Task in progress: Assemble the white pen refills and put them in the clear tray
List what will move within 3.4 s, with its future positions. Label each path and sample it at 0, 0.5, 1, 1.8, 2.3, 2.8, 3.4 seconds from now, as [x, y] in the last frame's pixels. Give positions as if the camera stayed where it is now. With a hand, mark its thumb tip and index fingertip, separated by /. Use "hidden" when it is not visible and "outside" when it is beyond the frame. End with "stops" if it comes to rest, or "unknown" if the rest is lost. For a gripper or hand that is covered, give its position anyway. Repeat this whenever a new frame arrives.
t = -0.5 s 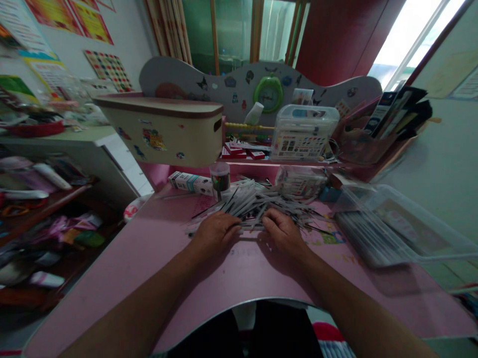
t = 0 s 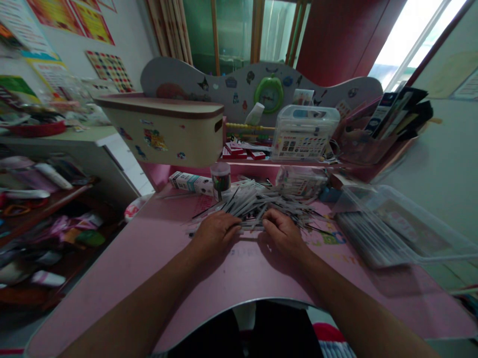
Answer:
white pen barrel: [251, 223] [244, 223] [224, 210] [221, 210] [230, 215] [234, 218] [234, 216]
left hand: [239, 229]/[243, 230] [234, 216]/[238, 216] [232, 208]/[233, 213] [230, 208]/[224, 209] [238, 213]/[232, 214] [243, 217]/[236, 217] [246, 219]/[241, 220]
right hand: [265, 223]/[265, 230] [259, 227]/[256, 232] [238, 245]/[238, 248] [253, 233]/[252, 235] [251, 232]/[245, 234] [253, 233]/[249, 240] [251, 231]/[247, 238]

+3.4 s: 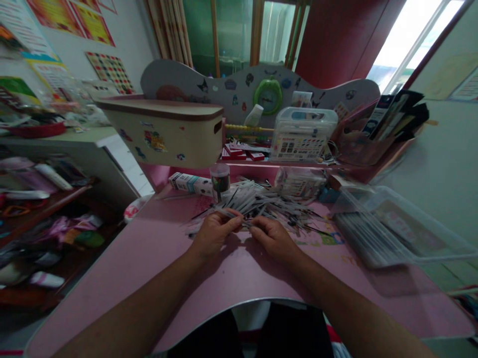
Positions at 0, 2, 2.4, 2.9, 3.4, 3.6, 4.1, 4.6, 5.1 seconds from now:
white pen barrel: hidden hidden hidden hidden [225, 206] [221, 196] [216, 199] [209, 202] [213, 204]
left hand: [245, 220]/[240, 220] [231, 211]/[233, 209] [228, 209]/[230, 206] [231, 214]/[234, 210] [238, 225]/[240, 227] [233, 213]/[232, 215] [232, 208]/[227, 209] [219, 201]/[219, 206] [223, 202]/[221, 207]
right hand: [250, 232]/[246, 238] [359, 199]/[370, 218] [276, 233]/[271, 238] [258, 232]/[256, 232] [266, 219]/[261, 211] [270, 220]/[268, 223] [262, 231]/[260, 231] [265, 236]/[265, 238] [261, 238]/[263, 238]

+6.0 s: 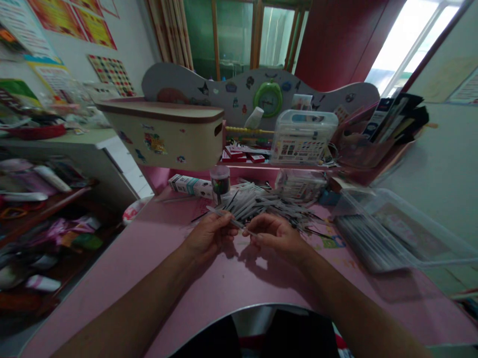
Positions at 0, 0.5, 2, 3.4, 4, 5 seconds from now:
white pen barrel: [226, 218] [213, 209] [224, 216] stops
left hand: [234, 216]/[231, 219] [217, 204]/[219, 209] [232, 214]/[232, 215] [238, 218]/[237, 217] [239, 220]/[237, 218] [234, 217]/[233, 215]
right hand: [253, 240]/[252, 230] [239, 245]/[234, 241] [254, 227]/[253, 226] [252, 229]/[252, 226] [254, 227]/[255, 235] [253, 230]/[254, 231]

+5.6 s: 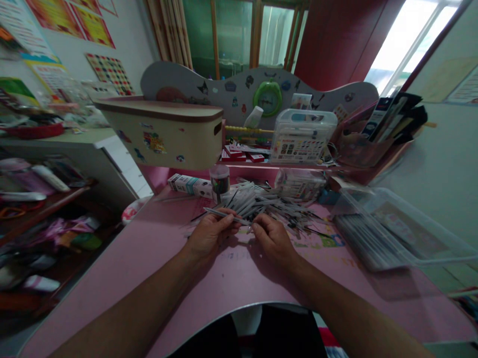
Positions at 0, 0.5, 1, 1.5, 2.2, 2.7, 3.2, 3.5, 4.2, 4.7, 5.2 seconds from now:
white pen barrel: [226, 216] [227, 216] [223, 214] [210, 214] [211, 212] [216, 208] [237, 225] [249, 220] [251, 223] [250, 226] [250, 227]
left hand: [235, 217]/[233, 215] [236, 217]/[233, 215] [230, 212]/[229, 213] [212, 204]/[214, 212] [212, 200]/[220, 209] [228, 211]/[227, 213] [247, 225]/[243, 219] [243, 223]/[248, 223] [246, 231]/[252, 237] [245, 233]/[249, 242] [244, 235]/[248, 240]

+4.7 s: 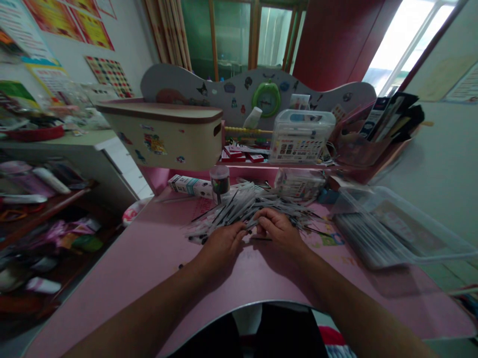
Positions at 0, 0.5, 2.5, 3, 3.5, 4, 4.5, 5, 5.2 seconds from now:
white pen barrel: hidden hidden hidden hidden [246, 227] [243, 228] [245, 226] [222, 209] [222, 211]
left hand: [246, 233]/[250, 242] [245, 234]/[249, 240] [233, 220]/[240, 213] [231, 218]/[238, 212] [236, 224]/[241, 220] [239, 227]/[244, 225] [244, 234]/[252, 224] [235, 213]/[231, 217] [237, 216]/[230, 214]

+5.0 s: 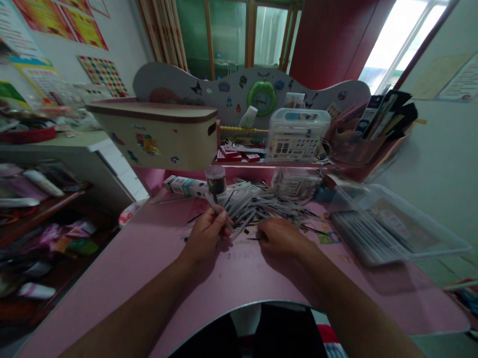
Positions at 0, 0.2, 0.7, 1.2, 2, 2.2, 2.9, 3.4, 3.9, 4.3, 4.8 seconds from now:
white pen barrel: [217, 209] [218, 211] [221, 214] [223, 216] [227, 218] [234, 220] [228, 217] [227, 217] [230, 215] stops
thin black ink refill: [255, 239] [252, 236] [247, 233] [245, 231] hidden hidden hidden hidden hidden hidden hidden
right hand: [263, 238]/[262, 240] [262, 238]/[261, 241] [255, 243]/[257, 240] [245, 237]/[251, 231] [261, 220]/[256, 218] [247, 227]/[252, 226] [246, 232]/[243, 234] [253, 223]/[257, 217] [255, 216]/[258, 213] stops

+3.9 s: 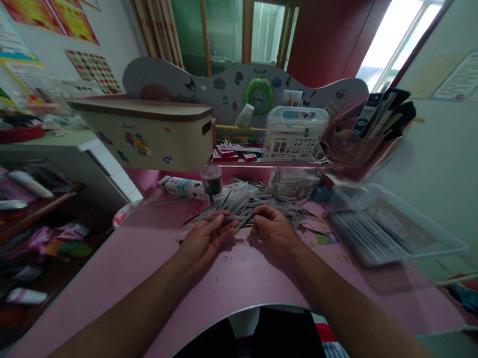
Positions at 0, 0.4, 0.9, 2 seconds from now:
right hand: [252, 218]/[255, 214] [250, 219]/[253, 215] [249, 219]/[252, 214] [250, 219]/[253, 225]

